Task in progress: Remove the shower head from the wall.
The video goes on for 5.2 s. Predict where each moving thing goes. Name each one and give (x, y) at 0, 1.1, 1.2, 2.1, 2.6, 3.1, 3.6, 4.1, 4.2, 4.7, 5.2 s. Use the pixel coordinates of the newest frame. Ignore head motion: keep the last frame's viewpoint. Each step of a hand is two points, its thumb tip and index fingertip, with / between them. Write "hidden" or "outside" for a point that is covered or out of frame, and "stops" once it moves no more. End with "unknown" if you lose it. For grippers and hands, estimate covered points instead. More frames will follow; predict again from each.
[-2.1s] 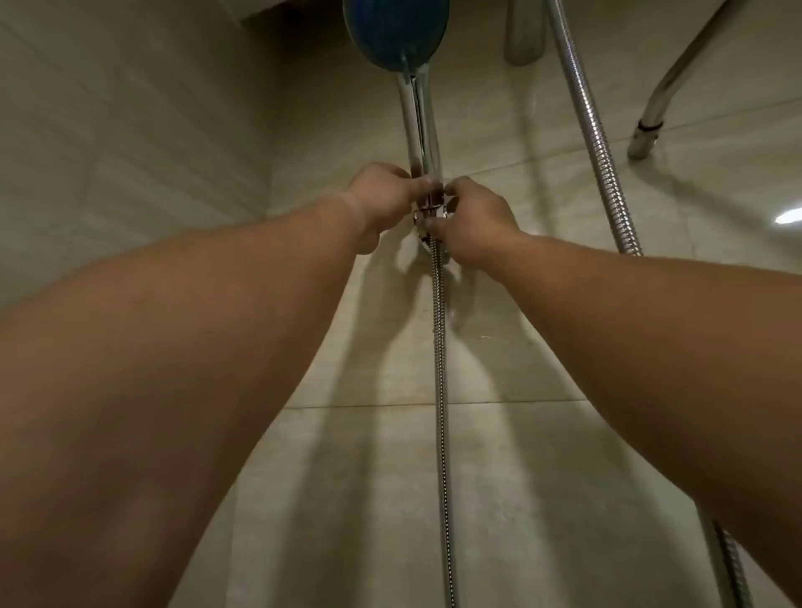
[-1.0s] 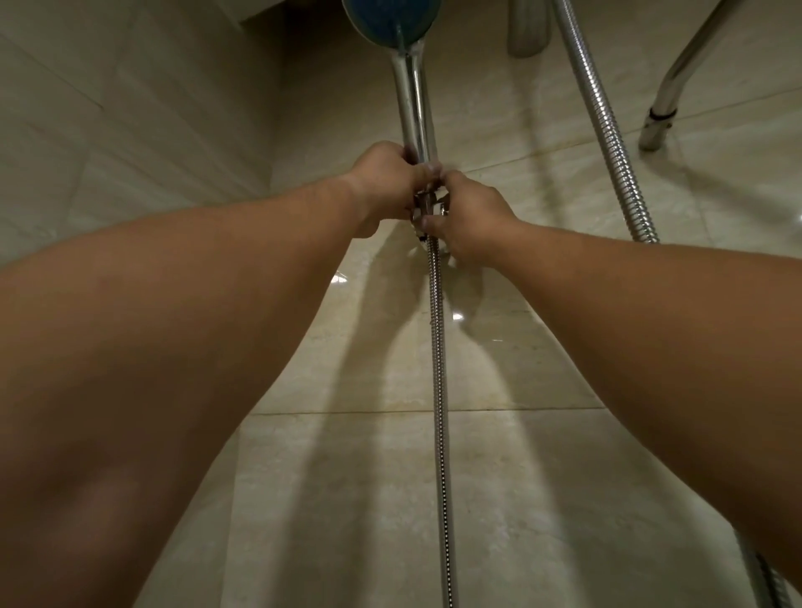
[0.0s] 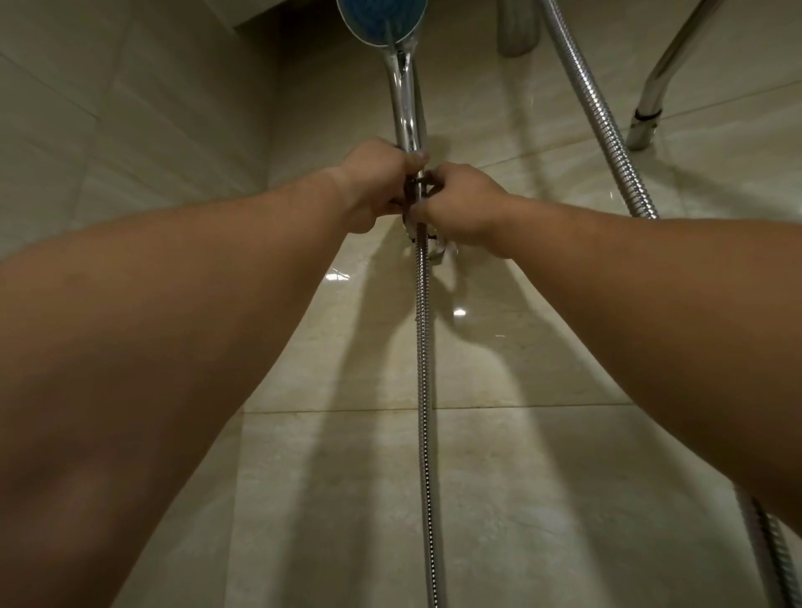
chrome shower head with blue face: (396, 46) (208, 442) (169, 504) outside outside outside outside outside outside outside outside
flexible metal shower hose: (426, 439) outside hidden hidden hidden outside outside outside outside outside outside
left hand: (423, 157)/(422, 171) (216, 544)/(230, 522) outside/(186, 589) outside outside outside outside outside outside outside outside
right hand: (411, 216)/(414, 202) outside outside outside outside outside outside outside outside outside outside

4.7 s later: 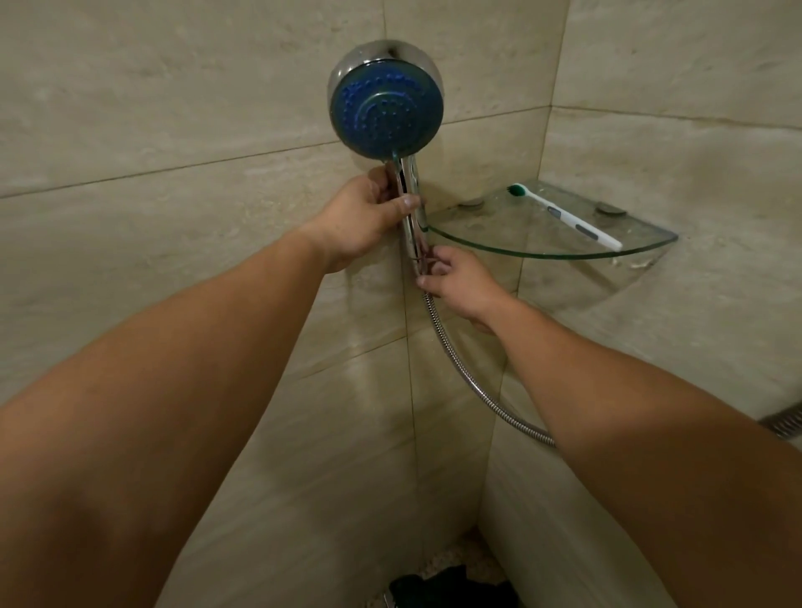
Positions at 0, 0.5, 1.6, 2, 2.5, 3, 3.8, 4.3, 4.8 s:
right hand: (418, 283)/(414, 263) (409, 281)/(409, 269) (417, 270)/(417, 262) (419, 271)/(416, 265) (443, 271)/(432, 259) (419, 272)/(415, 261) (417, 267)/(415, 258) (417, 271)/(415, 260) (431, 280)/(422, 261)

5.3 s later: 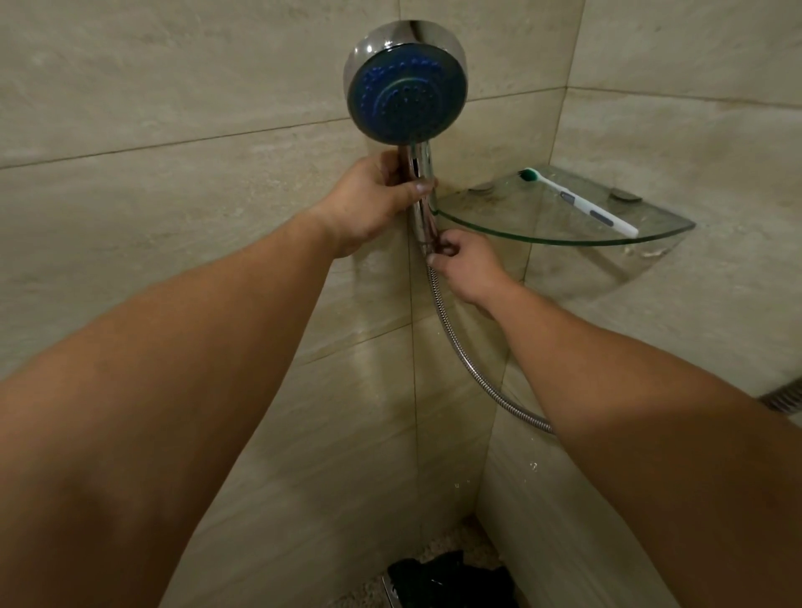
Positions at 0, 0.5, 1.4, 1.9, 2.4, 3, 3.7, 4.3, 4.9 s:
right hand: (427, 258)/(425, 248) (425, 262)/(427, 252) (419, 262)/(421, 244) (424, 260)/(427, 256) (421, 261)/(422, 245) (423, 261)/(428, 255) (424, 262)/(432, 261) (424, 262)/(426, 260) (421, 275)/(433, 266)

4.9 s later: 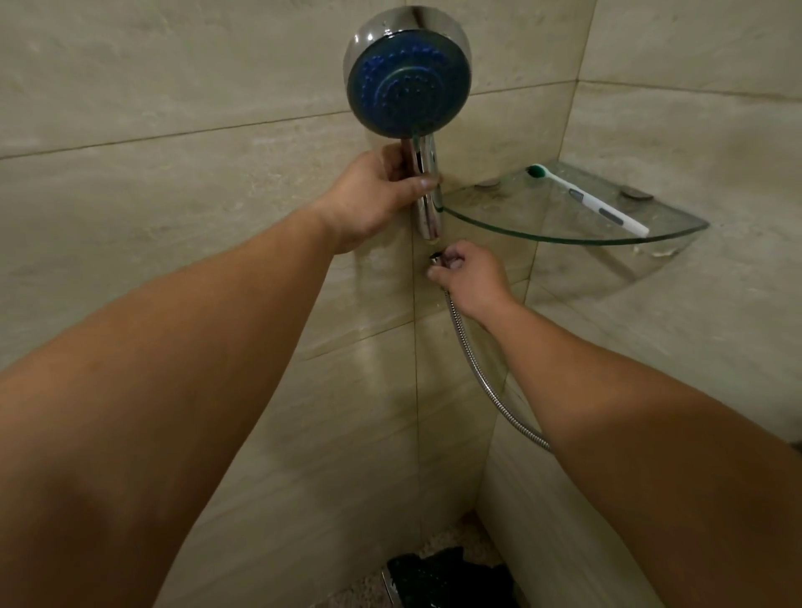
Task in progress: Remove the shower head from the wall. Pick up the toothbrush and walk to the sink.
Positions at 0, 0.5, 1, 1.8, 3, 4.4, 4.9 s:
chrome shower head with blue face: (417, 127) (466, 330) (483, 485) (472, 471) (370, 388) outside outside
flexible metal shower hose: (504, 410) (530, 495) outside outside outside hidden hidden
white toothbrush with green bristles: (589, 201) (589, 201) hidden hidden (571, 184) (114, 606) outside
left hand: (428, 187)/(420, 166) (467, 363)/(473, 349) (478, 512)/(468, 494) (442, 501)/(435, 497) (360, 433)/(360, 431) outside outside
right hand: (424, 272)/(436, 263) (489, 432)/(487, 431) outside/(594, 601) (581, 550)/(570, 545) (606, 201)/(631, 188) outside outside

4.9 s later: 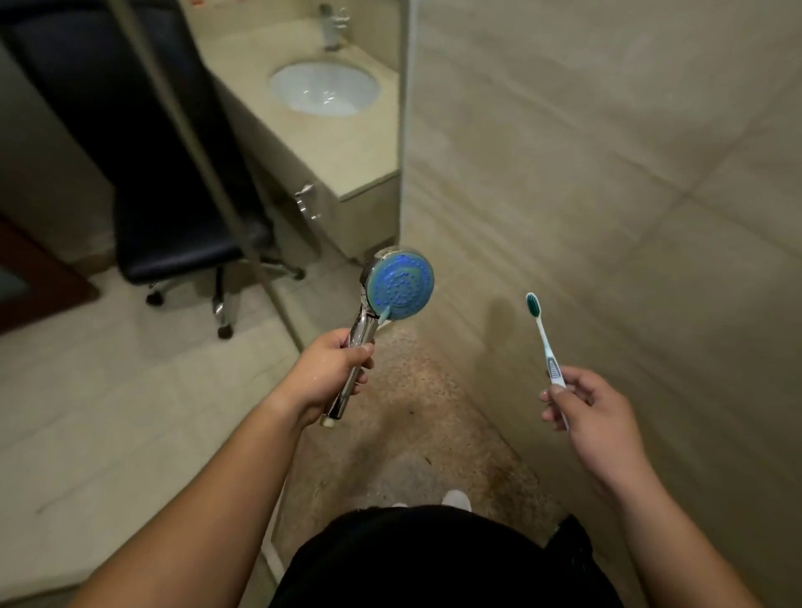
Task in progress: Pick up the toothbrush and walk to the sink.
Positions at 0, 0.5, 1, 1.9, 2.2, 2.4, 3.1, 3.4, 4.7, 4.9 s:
chrome shower head with blue face: (376, 312) (260, 441) (162, 459) outside outside outside (105, 121) (161, 90) (332, 66) (340, 74)
white toothbrush with green bristles: (549, 357) (389, 310) (299, 299) (81, 196) (70, 173) (101, 180) (190, 84) (216, 84) (339, 86) (351, 81)
left hand: (367, 351)/(368, 353) (277, 481)/(274, 484) (186, 488)/(185, 492) outside outside outside (87, 134)/(92, 139) (145, 102)/(147, 104) (324, 65)/(327, 74) (332, 75)/(335, 82)
right hand: (553, 390)/(545, 375) (415, 336)/(402, 333) (319, 315)/(307, 315) (100, 208)/(86, 206) (80, 190)/(71, 189) (103, 198)/(94, 192) (187, 104)/(179, 93) (210, 103)/(204, 91) (335, 94)/(335, 87) (343, 91)/(344, 87)

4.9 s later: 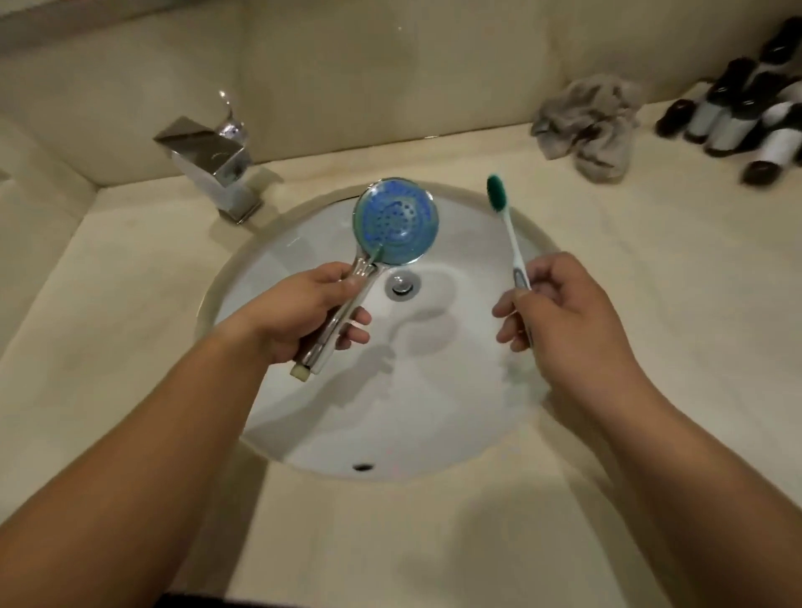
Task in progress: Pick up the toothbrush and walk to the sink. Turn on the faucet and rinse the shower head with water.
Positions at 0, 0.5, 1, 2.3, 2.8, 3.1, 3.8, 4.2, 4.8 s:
chrome shower head with blue face: (370, 258) (348, 264) (349, 273) (308, 281) (324, 290) (327, 292) (329, 294) (329, 292) (325, 289)
white toothbrush with green bristles: (518, 261) (425, 224) (441, 237) (423, 220) (268, 84) (244, 76) (257, 53) (249, 55) (250, 55)
chrome faucet lever: (228, 113) (228, 113) (228, 113) (228, 113) (228, 113) (222, 108) (247, 104) (238, 104) (235, 104)
left hand: (357, 278)/(369, 283) (341, 285)/(344, 295) (338, 292)/(349, 292) (305, 300)/(315, 301) (312, 311)/(329, 308) (315, 309)/(331, 308) (317, 312)/(333, 310) (318, 309)/(335, 307) (319, 304)/(332, 305)
right hand: (522, 303)/(515, 289) (419, 255)/(427, 254) (429, 266)/(433, 267) (398, 238)/(406, 251) (236, 102)/(255, 116) (220, 103)/(232, 113) (242, 81)/(261, 80) (252, 75)/(250, 87) (246, 77)/(252, 85)

